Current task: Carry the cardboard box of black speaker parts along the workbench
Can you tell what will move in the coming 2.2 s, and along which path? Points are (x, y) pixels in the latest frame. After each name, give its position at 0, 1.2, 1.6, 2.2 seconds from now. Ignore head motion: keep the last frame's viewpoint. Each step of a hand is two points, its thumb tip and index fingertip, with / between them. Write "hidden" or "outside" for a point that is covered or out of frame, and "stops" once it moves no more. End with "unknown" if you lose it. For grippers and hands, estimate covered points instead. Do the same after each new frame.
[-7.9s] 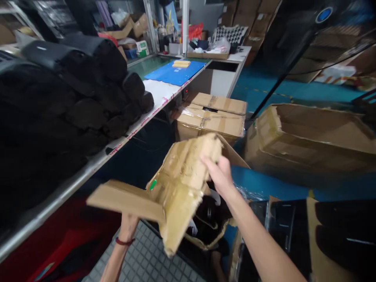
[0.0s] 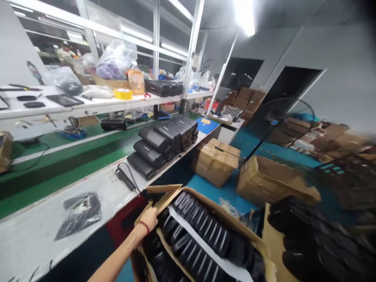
cardboard box of black speaker parts: (203, 241) (187, 223) (186, 240) (180, 240)
left hand: (161, 217)/(157, 215) (145, 216)/(141, 212) (141, 216)/(138, 213) (142, 229)/(140, 226)

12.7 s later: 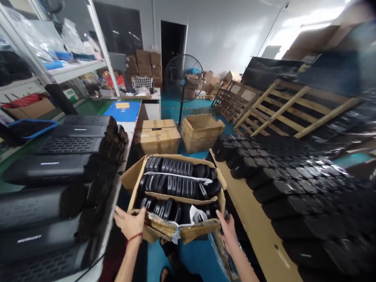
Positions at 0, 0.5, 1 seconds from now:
left hand: (141, 205)/(121, 203) (142, 208)/(137, 206) (147, 210)/(139, 209)

